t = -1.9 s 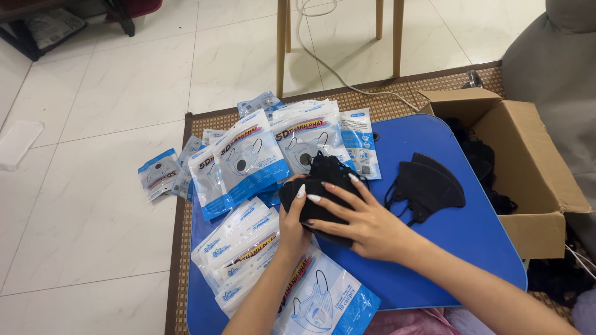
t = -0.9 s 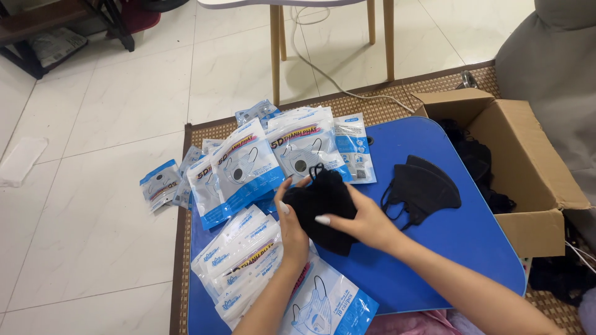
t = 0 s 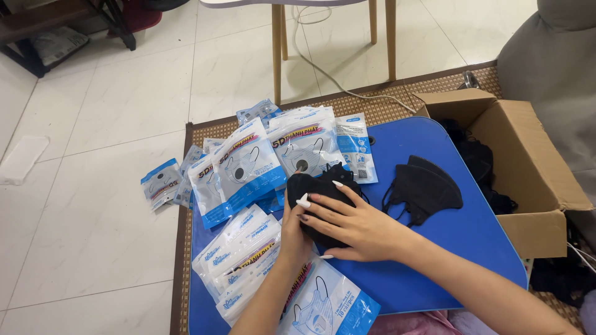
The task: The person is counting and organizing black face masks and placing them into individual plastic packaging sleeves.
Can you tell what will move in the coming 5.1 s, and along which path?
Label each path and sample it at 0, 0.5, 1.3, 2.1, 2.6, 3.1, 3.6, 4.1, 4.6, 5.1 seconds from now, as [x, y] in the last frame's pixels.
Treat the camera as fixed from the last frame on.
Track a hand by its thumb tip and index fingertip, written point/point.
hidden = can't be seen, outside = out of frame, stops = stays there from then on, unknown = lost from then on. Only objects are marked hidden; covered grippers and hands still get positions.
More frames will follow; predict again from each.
first stack of black face masks: [321, 200] [317, 196] [358, 169] [364, 163] [393, 146] [398, 146] [356, 174] [342, 194] [363, 202] hidden
blue and white plastic mask sleeve: [324, 301] [324, 301] [317, 298] [188, 215] [301, 148] [302, 164] [289, 159] [291, 163] [315, 173] [334, 170]
left hand: [301, 197]/[305, 182] [306, 196]/[306, 180] [284, 299]/[264, 271] [184, 290]/[186, 291] [260, 170]/[262, 178] [337, 200]/[322, 194] [314, 193]/[314, 177] [314, 178]/[313, 172] [349, 197]/[352, 188] [378, 213]/[377, 204]
right hand: [325, 253]/[304, 219] [328, 224]/[328, 174] [361, 172]/[354, 164] [368, 165]/[361, 157] [396, 143]/[391, 135] [401, 144]/[398, 136] [361, 174]/[355, 162] [345, 198]/[336, 170] [349, 191]/[345, 172] [355, 204]/[349, 186]

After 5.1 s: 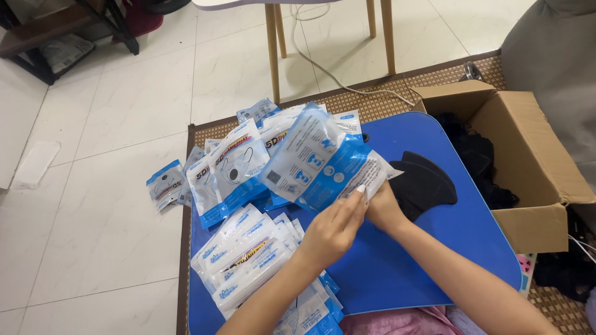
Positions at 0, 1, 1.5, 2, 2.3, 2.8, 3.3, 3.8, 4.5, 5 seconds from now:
blue and white plastic mask sleeve: [324, 166] [293, 170] [306, 177] [189, 181] [160, 197] [179, 206] stops
large bundle of black face masks: hidden hidden hidden hidden hidden hidden hidden [460, 135] [468, 119] [479, 91]
left hand: [367, 208]/[366, 199] [256, 177]/[268, 169] [295, 201]/[289, 193] [176, 203]/[175, 199] [153, 218]/[154, 217] [163, 216]/[149, 203] [236, 206]/[226, 183] [241, 214]/[235, 191] [257, 215]/[254, 191] [296, 204]/[299, 184]
right hand: [349, 200]/[343, 181] [344, 200]/[348, 146] [338, 190]/[336, 194] [366, 155]/[352, 151] [380, 149]/[368, 141] [439, 161]/[457, 140] [461, 147]/[482, 161] [452, 149]/[483, 142] [470, 137]/[485, 121] [522, 106]/[517, 93]

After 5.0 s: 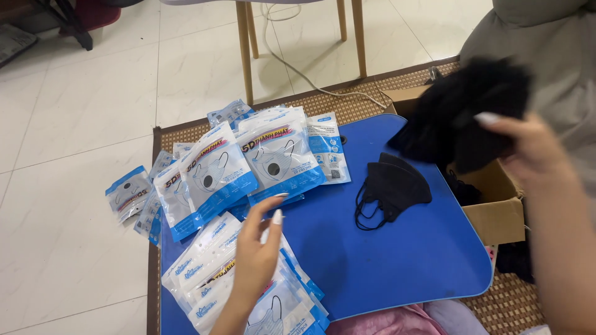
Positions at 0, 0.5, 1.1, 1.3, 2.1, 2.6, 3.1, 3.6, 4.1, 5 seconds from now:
large bundle of black face masks: [466, 114] [360, 192] stops
second stack of black face masks: hidden hidden [394, 166] [393, 156] [402, 163] [396, 162] [395, 155] [412, 116] [299, 198] [368, 169]
left hand: [281, 220]/[284, 199] [316, 196]/[317, 177] [304, 203]/[311, 186] [305, 204]/[313, 188] [307, 206]/[313, 189] [309, 207]/[316, 191] [309, 206]/[316, 191] [308, 208]/[310, 188] [291, 211]/[295, 188] [295, 200]/[306, 183]
right hand: [493, 122]/[487, 110] [414, 160]/[426, 138] [424, 187]/[398, 166] [425, 164]/[405, 149] [425, 200]/[404, 153] [417, 189]/[395, 153] [429, 169]/[401, 147] [435, 129]/[446, 133] [318, 232]/[289, 201] [358, 200]/[363, 160]

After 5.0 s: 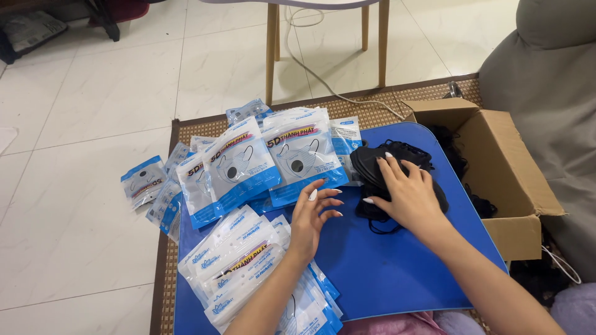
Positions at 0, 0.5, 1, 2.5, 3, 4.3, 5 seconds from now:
second stack of black face masks: [384, 169] [384, 165] [363, 173] [320, 190] [322, 194] [344, 199] [319, 195]
left hand: [313, 194]/[324, 179] [313, 194]/[322, 180] [323, 215]/[321, 174] [308, 193]/[319, 187] [292, 202]/[313, 191] [321, 202]/[335, 203] [312, 200]/[324, 197]
right hand: [372, 200]/[380, 160] [388, 183]/[381, 155] [369, 195]/[363, 167] [449, 166]/[467, 139] [341, 202]/[330, 187] [399, 166]/[396, 148] [348, 199]/[335, 181]

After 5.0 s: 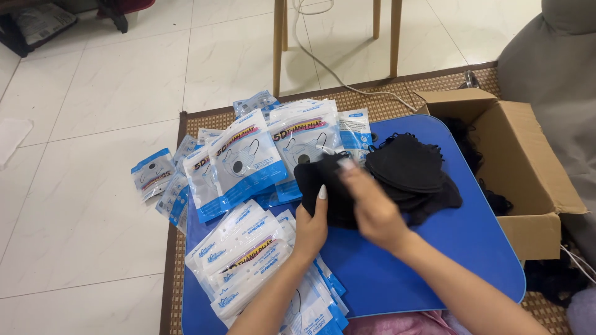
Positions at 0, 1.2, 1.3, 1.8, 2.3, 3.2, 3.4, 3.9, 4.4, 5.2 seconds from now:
second stack of black face masks: [328, 189] [334, 196] [335, 196] [335, 198] [336, 198] [326, 189] [331, 188] stops
left hand: [320, 194]/[332, 190] [307, 207]/[331, 188] [309, 209]/[329, 193] [310, 207]/[330, 189] [302, 207]/[325, 196] [311, 195]/[325, 189] [322, 195]/[333, 191] [332, 200]/[342, 183] [312, 189]/[326, 184] [308, 184]/[320, 179]
right hand: [357, 194]/[344, 175] [353, 199]/[341, 175] [354, 199]/[341, 175] [356, 198]/[344, 174] [359, 197]/[345, 172] [413, 159]/[415, 146] [357, 194]/[345, 172] [335, 220]/[341, 174] [436, 148]/[421, 129] [417, 157]/[406, 138]

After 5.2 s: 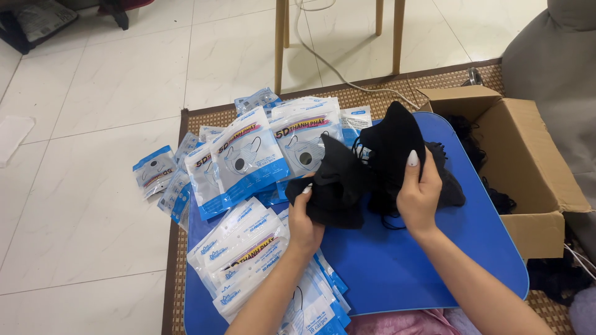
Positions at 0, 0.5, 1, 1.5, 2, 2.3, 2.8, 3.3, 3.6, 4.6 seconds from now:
second stack of black face masks: [335, 186] [340, 181] [334, 190] [332, 177] [334, 177] [335, 172] [324, 174] [333, 181] [322, 186] [330, 187]
left hand: [307, 183]/[320, 178] [309, 187]/[318, 179] [306, 178]/[320, 167] [308, 187]/[322, 168] [326, 192]/[329, 179] [318, 185]/[327, 176] [306, 191]/[310, 175] [314, 211]/[317, 183] [306, 188]/[312, 176] [313, 188]/[321, 180]
right hand: [417, 155]/[406, 137] [383, 159]/[366, 152] [439, 146]/[438, 134] [347, 192]/[336, 171] [333, 214]/[344, 166] [425, 159]/[427, 141] [411, 166]/[427, 139] [332, 206]/[322, 182] [351, 200]/[344, 180] [472, 150]/[468, 158]

